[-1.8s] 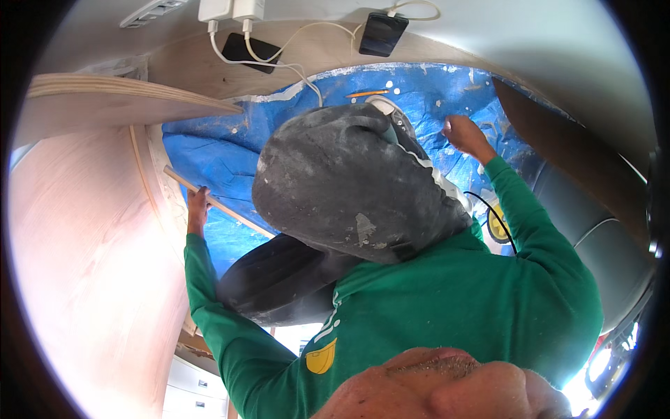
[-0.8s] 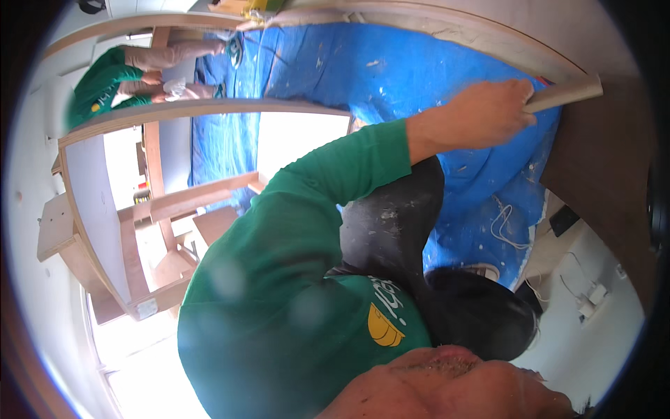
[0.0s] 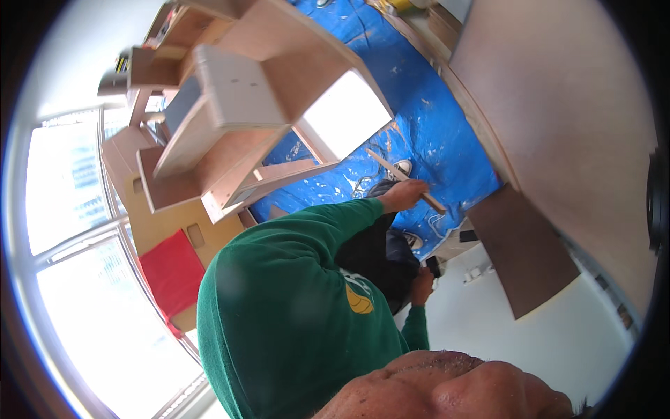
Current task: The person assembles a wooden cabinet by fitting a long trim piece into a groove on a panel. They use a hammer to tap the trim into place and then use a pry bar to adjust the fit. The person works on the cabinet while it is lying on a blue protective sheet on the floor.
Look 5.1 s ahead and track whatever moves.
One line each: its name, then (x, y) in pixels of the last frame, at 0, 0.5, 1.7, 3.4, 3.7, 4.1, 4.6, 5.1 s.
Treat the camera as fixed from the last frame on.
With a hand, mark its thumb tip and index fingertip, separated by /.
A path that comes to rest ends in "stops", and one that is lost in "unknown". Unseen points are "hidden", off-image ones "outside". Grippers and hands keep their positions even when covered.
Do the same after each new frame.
long thin wooden trim strip: (406, 180) (338, 205) (117, 207) (140, 33) (164, 11) (158, 4) outside outside
left hand: (421, 198)/(426, 191) (345, 208)/(346, 199) (112, 203)/(114, 205) (143, 33)/(146, 31) (163, 9)/(167, 9) (157, 4)/(159, 0) outside outside
right hand: (421, 272)/(420, 271) (456, 262)/(456, 261) (348, 205)/(350, 208) (260, 188)/(260, 190) (245, 184)/(250, 185) (231, 131)/(231, 137) (255, 67)/(253, 76) outside

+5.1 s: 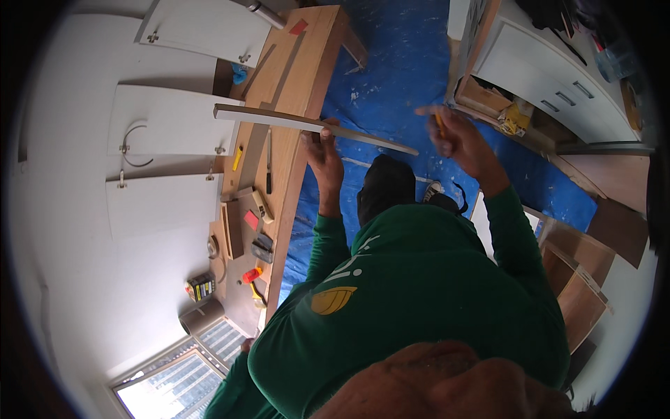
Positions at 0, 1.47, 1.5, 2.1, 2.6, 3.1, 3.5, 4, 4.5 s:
long thin wooden trim strip: (322, 127) outside outside outside outside outside outside outside outside
left hand: (325, 128)/(326, 121) outside outside outside outside outside outside outside outside
right hand: (445, 109)/(421, 115) outside outside outside outside outside outside outside outside

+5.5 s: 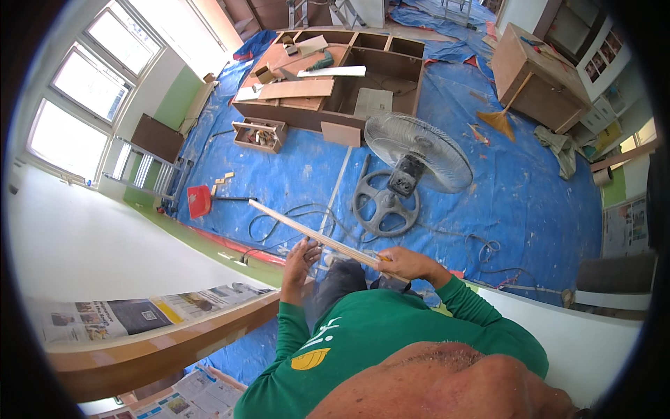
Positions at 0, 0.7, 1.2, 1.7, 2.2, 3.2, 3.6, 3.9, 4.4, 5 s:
long thin wooden trim strip: (316, 237) (298, 184) (261, 152) (250, 152) (248, 115) (262, 67) (318, 71) (336, 80) (339, 63) (325, 71)
long plywood panel: (296, 89) (296, 89) (296, 89) (296, 89) (296, 89) (296, 89) (296, 89) (297, 98) (287, 63) (281, 117)
yellow-orange pencil: hidden hidden (295, 155) (272, 146) (284, 101) hidden hidden hidden hidden hidden
left hand: (302, 242)/(310, 238) (233, 247)/(238, 244) (226, 249)/(230, 246) (224, 254)/(230, 253) (216, 154)/(221, 160) (265, 69)/(270, 71) (294, 103)/(295, 87) (297, 106)/(305, 96) (282, 64)/(282, 61) (268, 117)/(270, 119)
right hand: (375, 266)/(383, 272) (332, 199)/(341, 207) (289, 163)/(293, 171) (268, 153)/(271, 160) (265, 117)/(272, 120) (276, 75)/(285, 77) (302, 86)/(305, 89) (315, 96)/(316, 99) (322, 78)/(324, 81) (318, 80)/(322, 81)

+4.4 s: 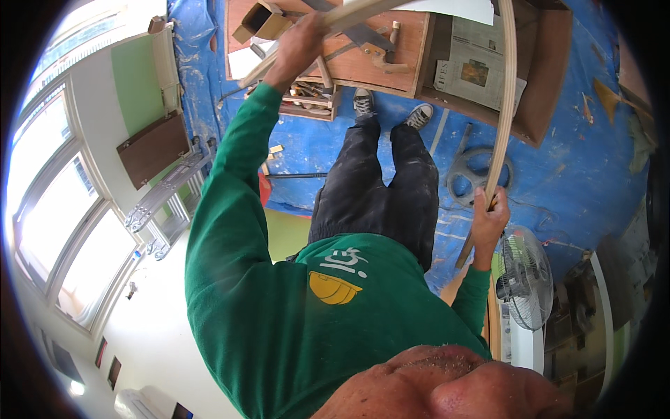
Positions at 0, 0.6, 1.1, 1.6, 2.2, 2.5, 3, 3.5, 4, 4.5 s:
long thin wooden trim strip: (507, 105) (463, 90) (417, 83) (342, 102) (342, 85) (348, 86) (358, 88) (358, 88) (358, 85) (361, 83)
long plywood panel: (335, 20) (341, 96) (353, 82) stops
left hand: (325, 32)/(321, 20) (319, 103)/(321, 99) (335, 90)/(340, 89) (308, 89)/(321, 85) (305, 79)/(304, 81) (286, 75)/(289, 81) (259, 76)/(262, 76) (261, 76)/(263, 76) (261, 76)/(262, 76) (267, 73)/(269, 71)
right hand: (478, 189)/(482, 195) (465, 168)/(471, 169) (434, 146)/(442, 144) (414, 150)/(420, 142) (429, 110)/(433, 102) (431, 105)/(441, 98) (433, 102)/(430, 107) (432, 107)/(428, 109) (432, 106)/(430, 108) (437, 103)/(435, 107)

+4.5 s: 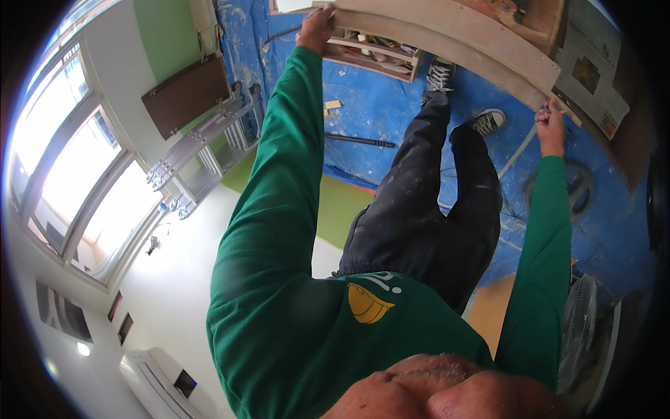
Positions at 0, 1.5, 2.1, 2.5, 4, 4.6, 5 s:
long thin wooden trim strip: (461, 42) (456, 38) (465, 40) (466, 38) (421, 24) (440, 28) (440, 26)
yellow-orange pencil: hidden hidden (555, 104) (554, 104) outside outside outside
left hand: (328, 9)/(330, 7) outside/(331, 4) (367, 6)/outside (395, 10)/(340, 1) (431, 21)/(370, 10) stops
right hand: (550, 97)/(547, 101) (552, 94)/(547, 97) (549, 90)/(545, 93) (548, 88)/(543, 92) outside outside outside

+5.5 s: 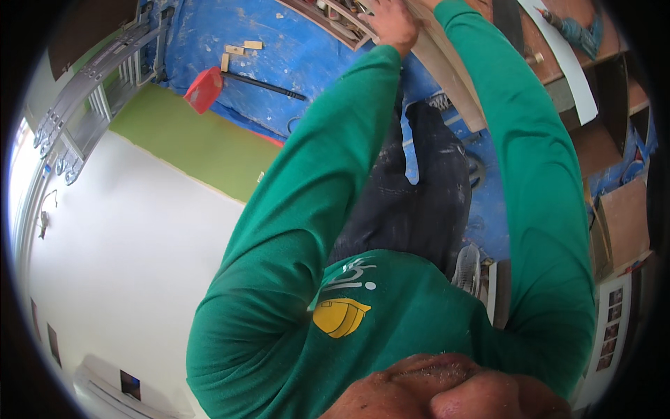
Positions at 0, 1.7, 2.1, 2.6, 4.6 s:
long thin wooden trim strip: (434, 37) (425, 42) (393, 92) (364, 115) (360, 124)
yellow-orange pencil: hidden (455, 191) (473, 184) (507, 175) hidden
left hand: (421, 18)/outside (396, 8)/outside (363, 73)/(368, 74) (299, 114)/(304, 114) (310, 118)/(313, 115)
right hand: outside (455, 196)/(454, 194) (472, 190)/(470, 186) (508, 180)/(505, 175) unknown

